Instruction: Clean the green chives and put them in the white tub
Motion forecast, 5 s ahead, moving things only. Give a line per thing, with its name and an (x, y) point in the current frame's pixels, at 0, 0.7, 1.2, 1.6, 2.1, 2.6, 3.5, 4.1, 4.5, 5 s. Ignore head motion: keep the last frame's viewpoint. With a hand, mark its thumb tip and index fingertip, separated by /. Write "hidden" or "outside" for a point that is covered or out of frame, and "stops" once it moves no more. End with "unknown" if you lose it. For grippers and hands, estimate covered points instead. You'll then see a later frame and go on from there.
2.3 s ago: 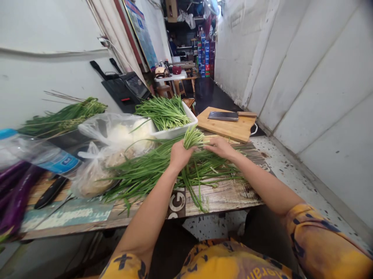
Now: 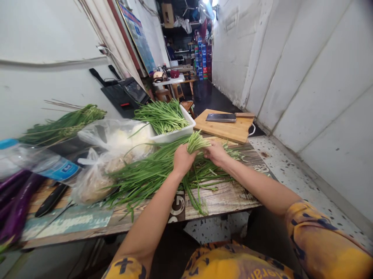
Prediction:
bunch of green chives: (194, 144) (190, 142) (188, 141) (185, 142) (183, 140) (184, 140) (184, 140) (186, 141) (186, 140) (190, 142)
left hand: (197, 151)/(196, 148) (196, 149)/(193, 145) (196, 148)/(193, 145) (194, 148)/(192, 146) (192, 145)/(190, 142) (193, 145)/(188, 141) (190, 145)/(187, 142) (193, 147)/(191, 143) (193, 147)/(191, 143) (196, 150)/(193, 146)

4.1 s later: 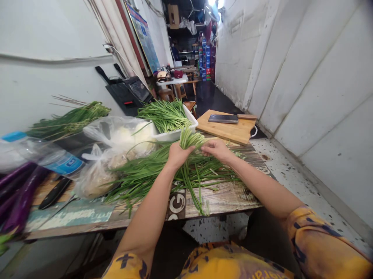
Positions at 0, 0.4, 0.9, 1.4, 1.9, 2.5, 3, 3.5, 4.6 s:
bunch of green chives: (188, 140) (188, 140) (192, 142) (192, 142) (192, 142) (189, 141) (161, 141) (122, 91) (172, 116)
left hand: (195, 147)/(193, 142) (195, 146)/(193, 142) (197, 150)/(195, 145) (197, 150)/(194, 149) (197, 150)/(194, 151) (195, 146)/(192, 146) (149, 110)/(147, 115) (64, 15)/(58, 16) (165, 120)/(171, 120)
right hand: (200, 149)/(201, 150) (200, 147)/(202, 150) (200, 148)/(203, 150) (206, 139)/(206, 145) (205, 142)/(206, 147) (203, 140)/(203, 147) (187, 175)/(184, 163) stops

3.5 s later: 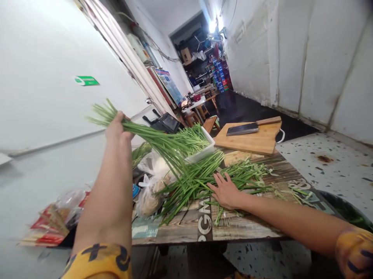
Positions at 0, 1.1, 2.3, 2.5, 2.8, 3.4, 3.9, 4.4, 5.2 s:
bunch of green chives: (153, 137) (192, 140) hidden hidden hidden hidden hidden hidden hidden
left hand: (122, 110)/(120, 113) (187, 146)/(192, 144) (192, 159)/(194, 157) (209, 170)/(204, 162) (206, 182)/(201, 165) (212, 165)/(215, 163) (219, 169)/(218, 170) (217, 170)/(215, 171) unknown
right hand: (212, 194)/(208, 184) (210, 195)/(208, 184) (224, 157)/(222, 158) (222, 157)/(214, 152) (223, 166)/(220, 161) (219, 163)/(218, 165) (220, 165)/(221, 167) (227, 162)/(228, 163) (225, 161)/(228, 164)

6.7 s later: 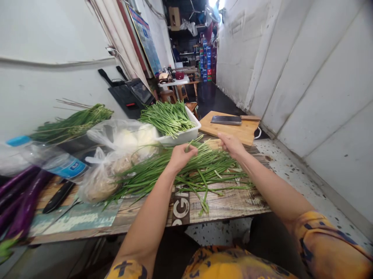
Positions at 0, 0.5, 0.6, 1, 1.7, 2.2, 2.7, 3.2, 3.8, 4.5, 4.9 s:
left hand: (197, 150)/(196, 154) (199, 152)/(197, 157) (199, 152)/(196, 158) (193, 143)/(193, 149) (200, 150)/(197, 156) (198, 153)/(197, 157) (198, 151)/(197, 153) (192, 147)/(191, 147) (201, 154)/(199, 155) stops
right hand: (213, 133)/(216, 142) (206, 146)/(206, 152) (206, 146)/(205, 151) (209, 150)/(209, 152) (205, 146)/(205, 146) (214, 148)/(215, 147) (210, 142)/(212, 147) (210, 150)/(209, 151) (199, 152)/(201, 155) (216, 149)/(214, 142) (210, 139)/(210, 146)

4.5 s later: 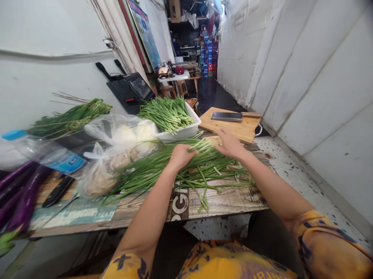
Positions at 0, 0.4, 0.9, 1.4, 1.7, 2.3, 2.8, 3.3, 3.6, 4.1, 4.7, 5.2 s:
bunch of green chives: (192, 148) (191, 146) (192, 147) (189, 144) (190, 146) (189, 141) (194, 147) stops
left hand: (198, 153)/(197, 153) (199, 151)/(198, 151) (200, 152)/(198, 153) (196, 148)/(193, 153) (197, 150)/(195, 154) (192, 145)/(192, 145) (199, 152)/(200, 150) (202, 150)/(199, 155) (203, 149)/(199, 155) (198, 149)/(196, 154) (200, 151)/(197, 155) (200, 150)/(197, 153)
right hand: (217, 146)/(214, 139) (210, 136)/(210, 143) (203, 148)/(201, 138) (220, 138)/(221, 142) (209, 137)/(211, 146) (207, 150)/(208, 151) (204, 145)/(204, 146) (201, 147)/(202, 149) (202, 143)/(206, 147) (215, 142)/(216, 146) (204, 149)/(202, 150) (208, 138)/(213, 144)

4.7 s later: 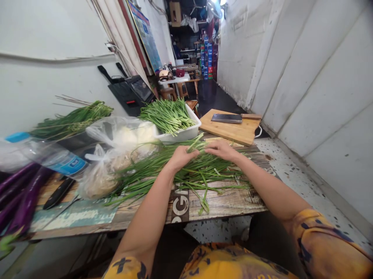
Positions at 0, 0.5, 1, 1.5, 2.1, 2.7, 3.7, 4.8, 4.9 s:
bunch of green chives: (192, 146) (192, 146) (185, 141) (193, 147) (195, 147) (196, 147) (170, 133) (198, 143) (199, 144)
left hand: (200, 153)/(197, 156) (201, 152)/(197, 155) (190, 144)/(191, 143) (199, 151)/(198, 149) (203, 150)/(202, 152) (203, 150)/(201, 154) (180, 132)/(179, 133) (206, 148)/(201, 155) (205, 148)/(201, 155)
right hand: (204, 151)/(203, 151) (208, 140)/(213, 146) (211, 147)/(209, 148) (208, 142)/(208, 141) (205, 148)/(205, 151) (205, 145)/(205, 147) (204, 159)/(203, 161) (207, 141)/(211, 151) (217, 132)/(217, 141)

